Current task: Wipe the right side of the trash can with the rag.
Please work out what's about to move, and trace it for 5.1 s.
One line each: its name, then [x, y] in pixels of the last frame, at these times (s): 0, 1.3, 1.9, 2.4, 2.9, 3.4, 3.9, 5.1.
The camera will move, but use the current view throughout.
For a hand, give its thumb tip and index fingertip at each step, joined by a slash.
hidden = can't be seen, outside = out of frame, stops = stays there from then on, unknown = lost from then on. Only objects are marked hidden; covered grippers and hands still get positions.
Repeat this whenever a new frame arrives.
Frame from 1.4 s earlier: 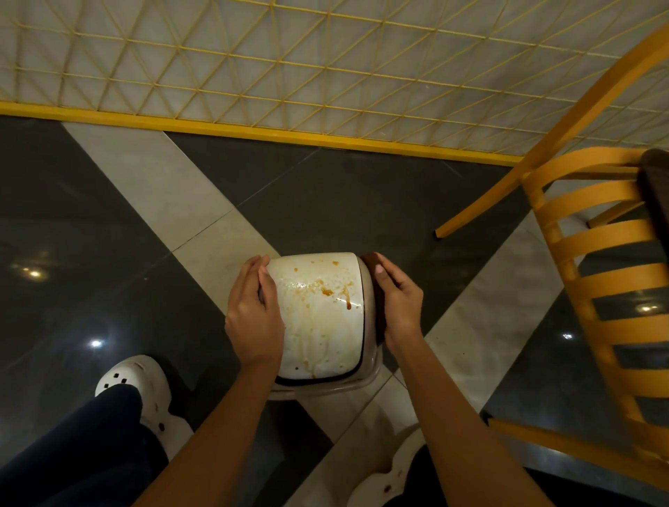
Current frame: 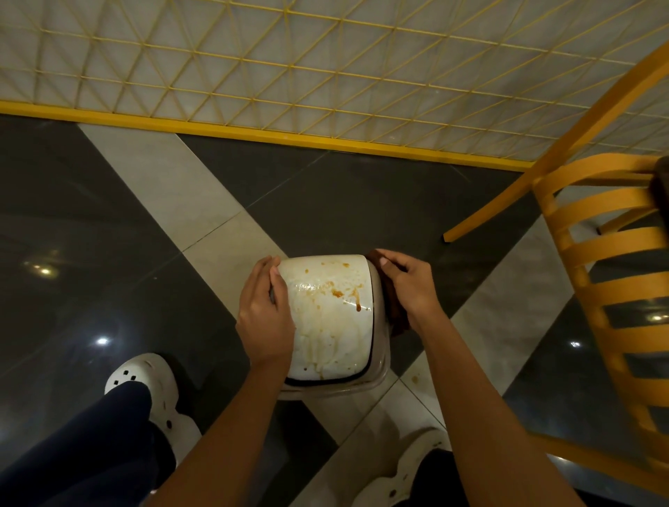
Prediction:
dark brown rag: [388, 293] [381, 321] [375, 373] [379, 281] [381, 284] [383, 289] [389, 320] [381, 326]
right hand: [384, 260]/[376, 248] [389, 316]/[386, 297] [386, 363]/[390, 343] [380, 261]/[377, 251] [385, 264]/[377, 253] [388, 270]/[383, 257] [395, 298]/[391, 280] [387, 334]/[392, 312]

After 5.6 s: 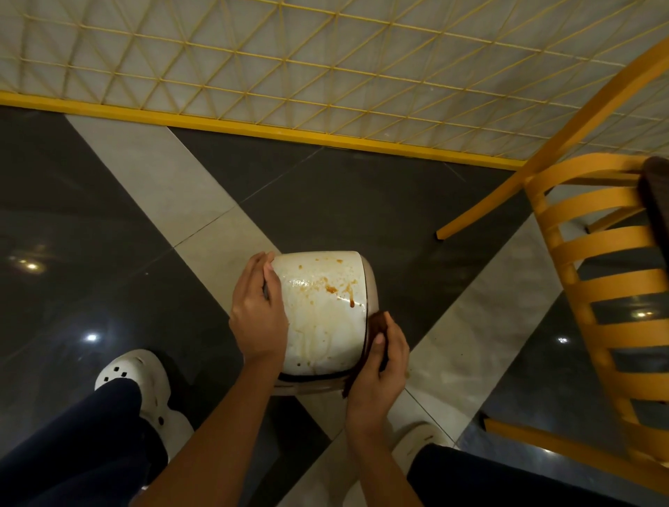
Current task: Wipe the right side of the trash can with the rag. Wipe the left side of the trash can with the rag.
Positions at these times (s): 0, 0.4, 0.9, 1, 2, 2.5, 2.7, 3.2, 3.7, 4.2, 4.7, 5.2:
dark brown rag: [372, 335] [373, 353] [379, 318] [379, 298] [374, 280] [375, 396] [333, 374] [216, 282] [242, 292] [257, 270] [255, 272] [249, 290]
left hand: [269, 266]/[269, 254] [269, 267]/[270, 254] [268, 267]/[270, 255] [268, 268]/[271, 255] [269, 267]/[270, 254] [270, 267]/[271, 254] [254, 265]/[242, 244] [169, 243]/[214, 247] [235, 268]/[236, 255] [255, 260]/[257, 247] [251, 264]/[256, 251] [247, 280]/[247, 265]
right hand: [380, 339]/[387, 316] [385, 340]/[390, 319] [386, 299]/[384, 280] [383, 281]/[379, 264] [376, 262]/[368, 247] [386, 355]/[384, 335] [348, 337]/[351, 320] [282, 227]/[277, 216] [363, 250]/[351, 248] [368, 254]/[356, 251] [366, 255]/[358, 252] [371, 255]/[364, 251]

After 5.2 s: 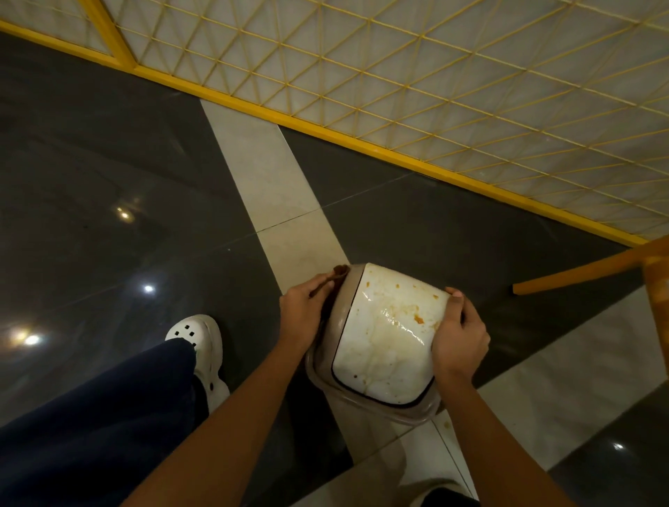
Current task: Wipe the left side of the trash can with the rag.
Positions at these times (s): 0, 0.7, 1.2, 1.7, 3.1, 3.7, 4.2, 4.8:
dark brown rag: [330, 293] [316, 331] [312, 350] [318, 331] [336, 279] [329, 293] [317, 323] [324, 299]
left hand: [332, 283]/[334, 269] [310, 337]/[306, 322] [305, 357]/[301, 341] [311, 337]/[305, 321] [339, 268]/[341, 258] [331, 277]/[331, 264] [316, 317]/[313, 303] [323, 290]/[319, 277]

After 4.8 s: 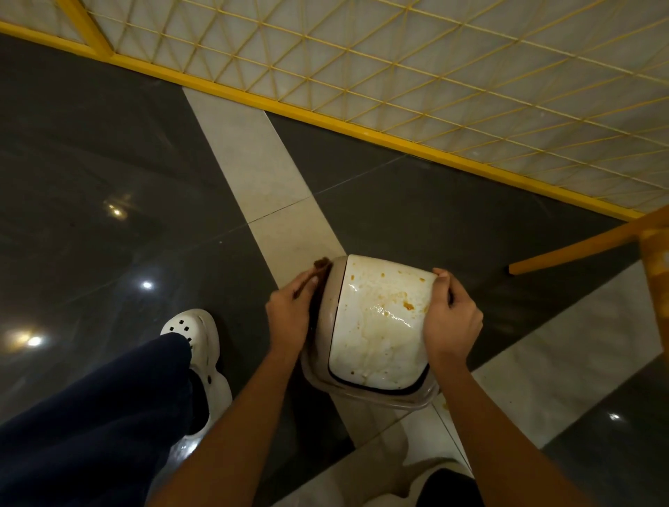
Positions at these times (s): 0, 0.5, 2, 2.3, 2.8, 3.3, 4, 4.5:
dark brown rag: [317, 287] [320, 284] [332, 277] [336, 270] [327, 285] [321, 289] [327, 275] [333, 268]
left hand: [315, 279]/[311, 265] [325, 260]/[325, 249] [328, 282]/[330, 261] [331, 276]/[331, 257] [321, 290]/[320, 271] [326, 258]/[325, 248] [323, 266]/[322, 254] [327, 266]/[327, 252]

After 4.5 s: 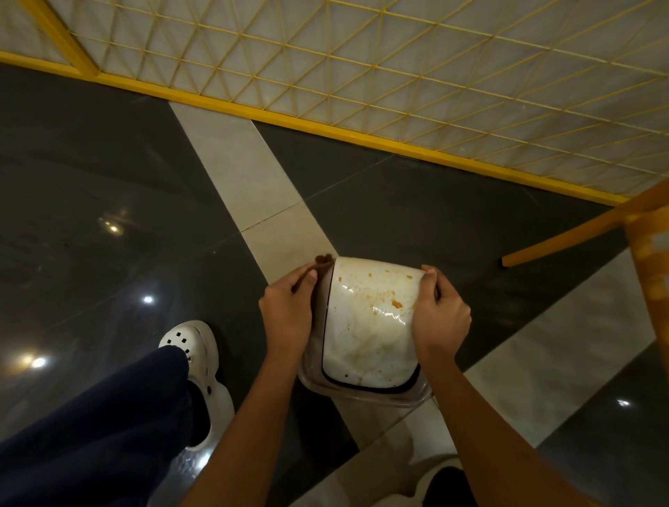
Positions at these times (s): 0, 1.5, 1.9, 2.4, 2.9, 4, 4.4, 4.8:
dark brown rag: [320, 272] [317, 278] [321, 265] [317, 273] [317, 275] [313, 289] [315, 292] [317, 280]
left hand: [314, 270]/[314, 256] [312, 287]/[311, 271] [314, 268]/[313, 255] [311, 277]/[309, 261] [314, 285]/[312, 266] [308, 296]/[306, 278] [310, 299]/[308, 282] [316, 295]/[312, 272]

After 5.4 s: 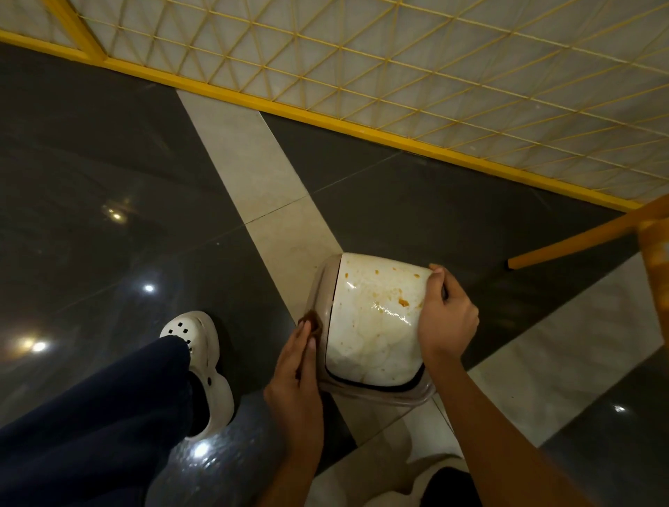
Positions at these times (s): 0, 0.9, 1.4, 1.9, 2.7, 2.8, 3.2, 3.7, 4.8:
dark brown rag: [311, 326] [310, 316] [313, 297] [313, 292] [313, 288] [321, 274] [323, 271] [324, 276] [307, 342]
left hand: [317, 344]/[311, 321] [308, 324]/[303, 305] [309, 299]/[308, 283] [314, 286]/[315, 271] [324, 253]/[332, 243] [327, 249]/[338, 241] [322, 258]/[328, 245] [322, 287]/[318, 265] [313, 358]/[300, 336]

